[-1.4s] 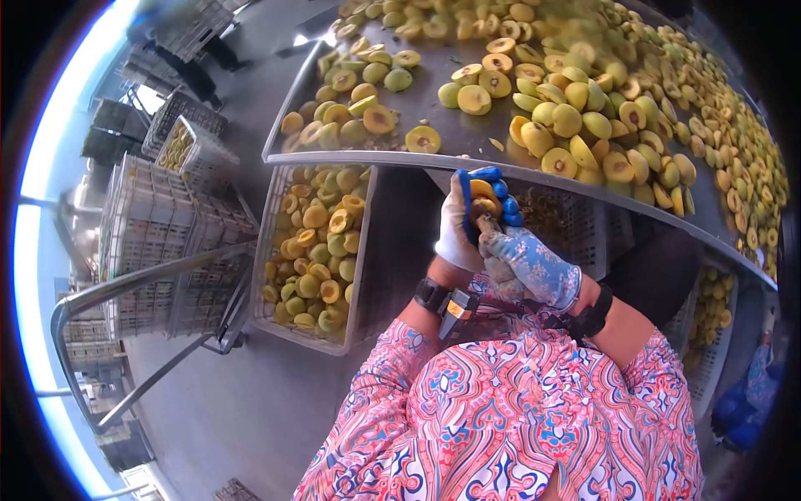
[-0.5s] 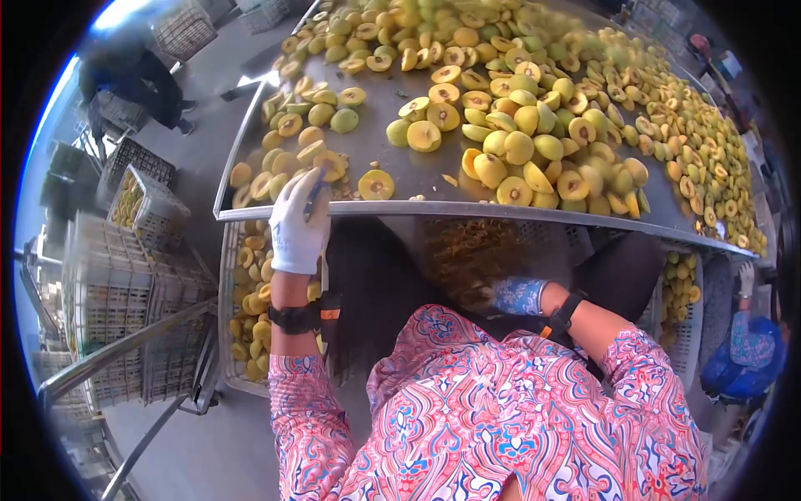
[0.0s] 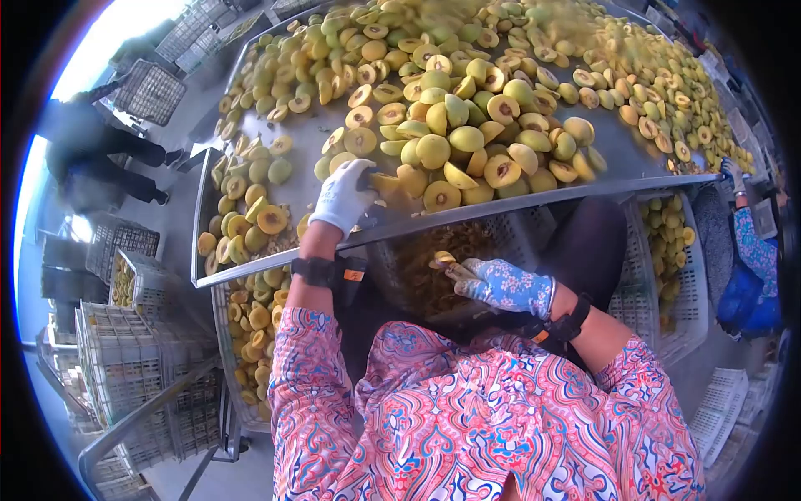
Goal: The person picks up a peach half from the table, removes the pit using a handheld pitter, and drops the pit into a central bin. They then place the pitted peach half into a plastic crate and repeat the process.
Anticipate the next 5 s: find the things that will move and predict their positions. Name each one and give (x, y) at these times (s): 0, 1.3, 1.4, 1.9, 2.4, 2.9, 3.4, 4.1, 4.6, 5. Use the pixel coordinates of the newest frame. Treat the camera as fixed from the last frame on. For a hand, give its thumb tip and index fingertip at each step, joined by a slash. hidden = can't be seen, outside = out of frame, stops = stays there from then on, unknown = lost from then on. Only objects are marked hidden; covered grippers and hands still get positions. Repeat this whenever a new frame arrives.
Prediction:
handheld pitter: (452, 268) hidden hidden hidden (474, 268) (478, 271) (489, 267) (449, 275) (438, 277) (448, 291)
peach half: (382, 184) (387, 278) (387, 285) (404, 285) (428, 285) (449, 286) (452, 275) (435, 276) stops
left hand: (373, 195)/(373, 167) (381, 266)/(394, 255) (385, 272)/(398, 263) (398, 268)/(412, 262) (457, 270)/(448, 260) (461, 270)/(463, 256) (451, 250)/(461, 249) (446, 268)/(447, 247) (418, 251)/(431, 240) (407, 256)/(433, 239)
right hand: (460, 288)/(465, 287) (478, 308)/(478, 301) (474, 301)/(469, 297) (498, 297)/(499, 290) (471, 266)/(480, 286) (477, 270)/(490, 293) (488, 269)/(493, 283) (454, 289)/(462, 279) (441, 283)/(440, 296) (449, 280)/(454, 306)

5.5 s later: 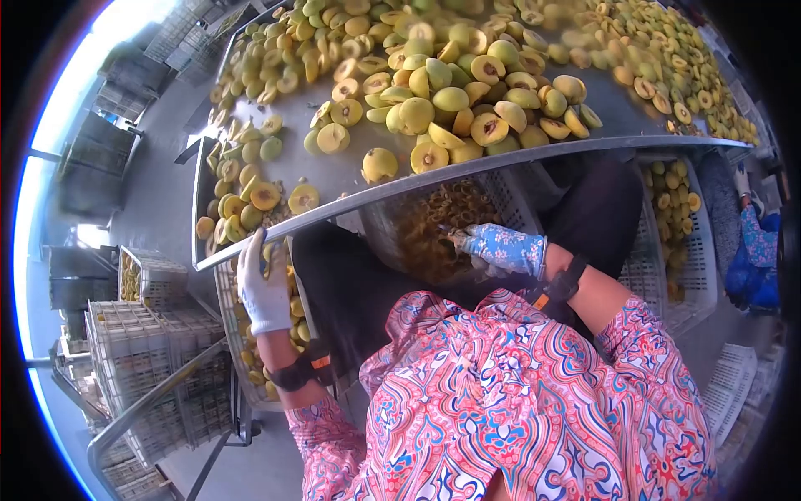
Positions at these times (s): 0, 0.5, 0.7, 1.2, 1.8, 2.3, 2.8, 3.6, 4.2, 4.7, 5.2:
handheld pitter: (456, 237) (459, 199) (423, 196) (421, 218) (422, 227) (441, 236) (495, 241) (469, 195) (426, 207) (423, 219) (428, 220)
peach half: (379, 164) (366, 152) (387, 190) (410, 198) (416, 210) (422, 213) hidden hidden hidden hidden hidden
peach half: (429, 158) (429, 158) (429, 158) (429, 158) (429, 158) (429, 158) (429, 158) (396, 150) (411, 202) (415, 205) (419, 203)
left hand: (280, 249)/(260, 232) (340, 131)/(375, 134) (354, 160)/(395, 159) (383, 178)/(401, 164) (388, 183)/(416, 176) (379, 187)/(429, 184) (267, 293)/(267, 289) (400, 146)/(397, 137) (385, 182)/(406, 167) (382, 187)/(402, 172) (393, 187)/(404, 172)
right hand: (458, 239)/(467, 256) (465, 219)/(459, 215) (436, 223)/(429, 204) (421, 245)/(418, 236) (421, 244)/(421, 241) (443, 232)/(463, 259) (506, 257)/(501, 249) (472, 216)/(470, 195) (435, 233)/(437, 210) (430, 244)/(432, 228) (432, 234)/(430, 231)

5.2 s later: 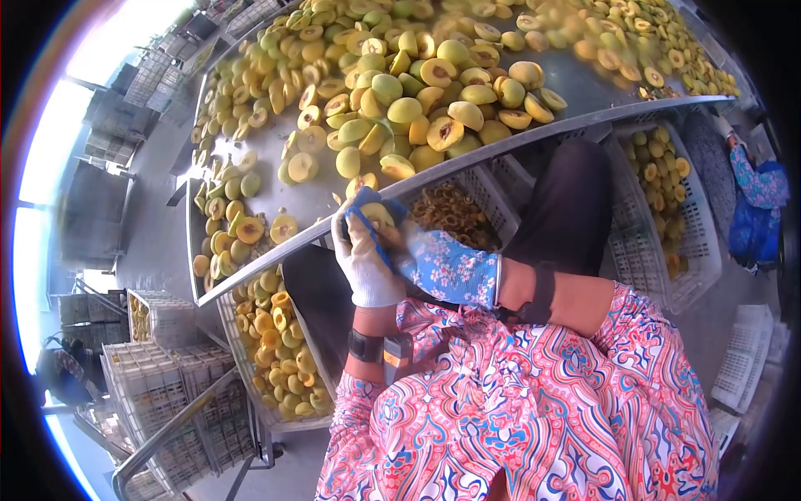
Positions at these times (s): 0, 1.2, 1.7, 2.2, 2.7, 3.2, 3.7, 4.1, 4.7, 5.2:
handheld pitter: (390, 234) (414, 246) (468, 236) (399, 189) (400, 235) (416, 241) (444, 221) (433, 210) (387, 210) (381, 226)
peach half: (377, 220) (315, 264) hidden hidden hidden hidden hidden hidden hidden hidden
peach half: (362, 185) (362, 185) (360, 185) (380, 183) (388, 212) (399, 215) hidden hidden hidden hidden
peach half: (348, 162) (348, 162) (348, 162) (348, 162) (348, 162) (348, 162) (348, 162) (349, 153) (362, 209) (364, 215)
left hand: (348, 210)/(359, 193) (280, 256)/(305, 237) (356, 187)/(351, 156) (349, 174)/(360, 160) (349, 199)/(382, 186) (347, 198)/(395, 187) (265, 278)/(244, 267) (372, 183)/(356, 168) (330, 182)/(373, 176) (338, 197)/(365, 186)
right hand: (394, 248)/(395, 244) (421, 253)/(425, 273) (472, 253)/(465, 235) (410, 220)/(412, 195) (403, 258)/(399, 241) (422, 232)/(443, 264) (448, 236)/(459, 241) (441, 233)/(445, 232) (402, 234)/(387, 216) (383, 260)/(376, 238)

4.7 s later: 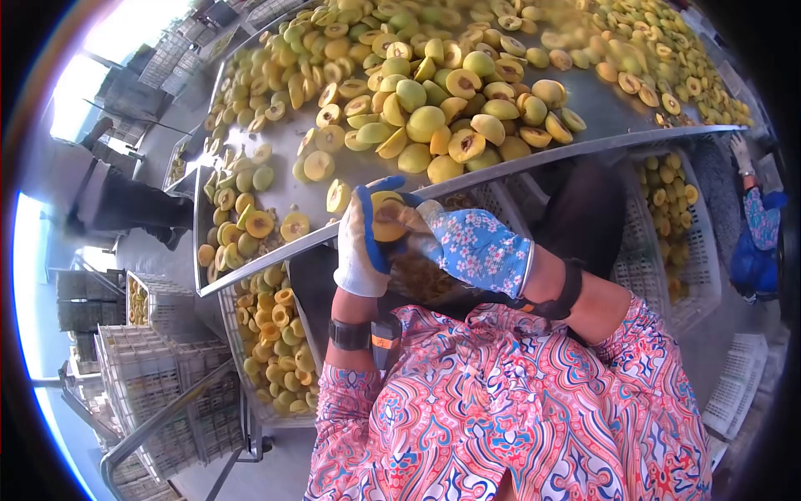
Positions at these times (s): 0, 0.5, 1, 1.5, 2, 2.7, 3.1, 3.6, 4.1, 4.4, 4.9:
handheld pitter: (408, 218) (401, 234) (417, 261) (434, 236) (393, 207) (396, 238) (395, 254) (465, 245) (452, 232) (431, 227) (392, 225)
peach half: (338, 195) (338, 195) (338, 195) (338, 195) (368, 206) (380, 228) (382, 227) hidden hidden hidden hidden
peach half: (318, 165) (318, 165) (318, 165) (318, 165) (318, 165) (318, 165) (318, 165) (318, 165) (317, 172) (316, 176) (373, 222)
peach half: hidden hidden hidden hidden hidden hidden hidden hidden hidden (309, 210) (334, 208)
left hand: (355, 185)/(396, 183) (360, 201)/(387, 191) (348, 214)/(389, 200) (316, 216)/(297, 198) (349, 182)/(371, 186) (351, 211)/(377, 194) (352, 225)/(389, 200) (261, 288)/(247, 275) (333, 135)/(333, 124) (321, 174)/(312, 161) (333, 200)/(379, 192)
right hand: (421, 243)/(407, 224) (401, 268)/(395, 246) (421, 250)/(434, 283) (438, 257)/(446, 253) (398, 234)/(397, 213) (399, 265)/(389, 249) (402, 257)/(398, 275) (468, 273)/(469, 250) (459, 252)/(452, 231) (440, 246)/(438, 225) (404, 251)/(395, 228)

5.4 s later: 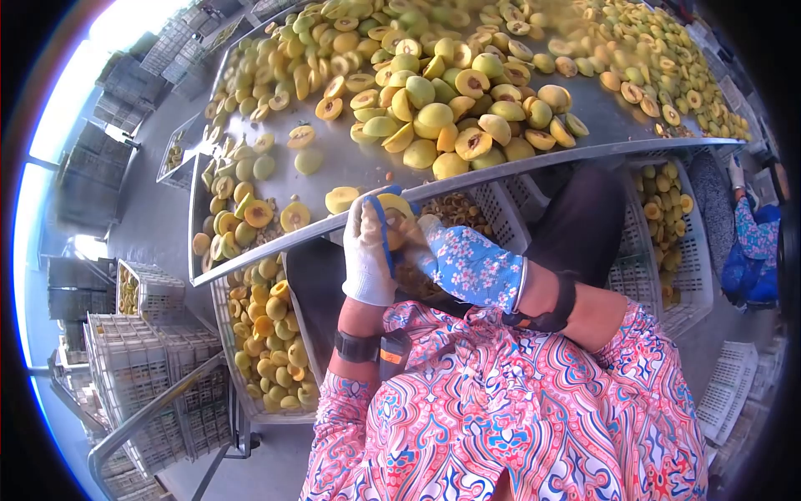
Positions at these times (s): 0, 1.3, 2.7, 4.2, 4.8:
handheld pitter: (405, 229) (484, 270) (409, 232) (410, 247) (405, 252)
peach half: (300, 135) (300, 135) (395, 217) (400, 232) (398, 233)
peach pit: hidden hidden (394, 218) (398, 238) (401, 249)
left hand: (366, 200)/(387, 190) (272, 180)/(255, 169) (353, 201)/(383, 183) (362, 204)/(398, 206) (356, 207)/(395, 209)
right hand: (415, 267)/(402, 241) (498, 281)/(493, 278) (407, 257)/(410, 242) (408, 265)/(407, 253) (408, 265)/(408, 279)

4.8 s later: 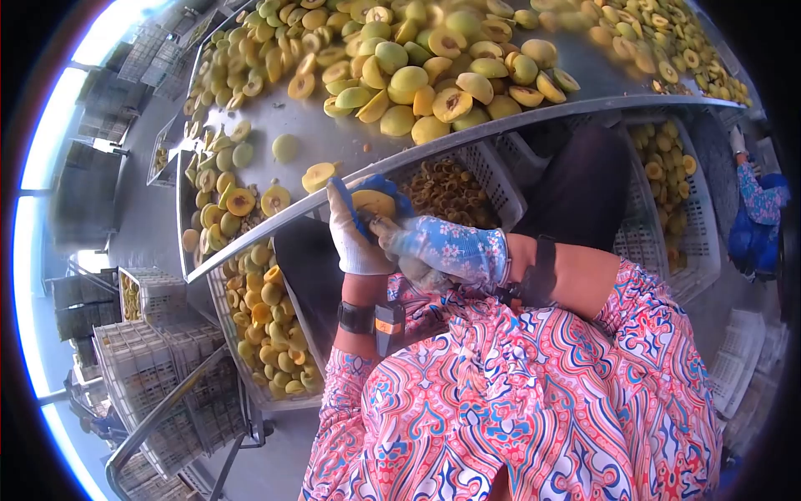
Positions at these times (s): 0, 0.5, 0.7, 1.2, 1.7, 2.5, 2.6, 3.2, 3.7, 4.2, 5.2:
handheld pitter: (380, 227) (396, 242) (433, 236) (486, 228) (481, 225) (450, 223) (458, 220) (457, 219) (445, 219) (410, 113) (408, 199)
peach half: (373, 207) (356, 210) (347, 217) hidden hidden hidden hidden hidden hidden hidden hidden
peach half: hidden hidden hidden hidden hidden hidden hidden hidden hidden (379, 142) (394, 189)
left hand: (325, 184)/(368, 181) (313, 187)/(357, 182) (302, 202)/(344, 190) (289, 325)/(278, 316) (224, 283)/(221, 285) (336, 276)/(328, 249) (336, 265)/(335, 241) (375, 75)/(371, 56) (313, 87)/(301, 76) (381, 129)/(388, 116) (363, 168)/(394, 158)
right hand: (384, 240)/(386, 255) (402, 261)/(403, 246) (476, 231)/(470, 224) (495, 231)/(499, 224) (486, 232)/(498, 227) (454, 236)/(455, 229) (464, 233)/(461, 226) (462, 231)/(457, 224) (457, 232)/(443, 219) (398, 147)/(408, 124) (426, 228)/(427, 212)

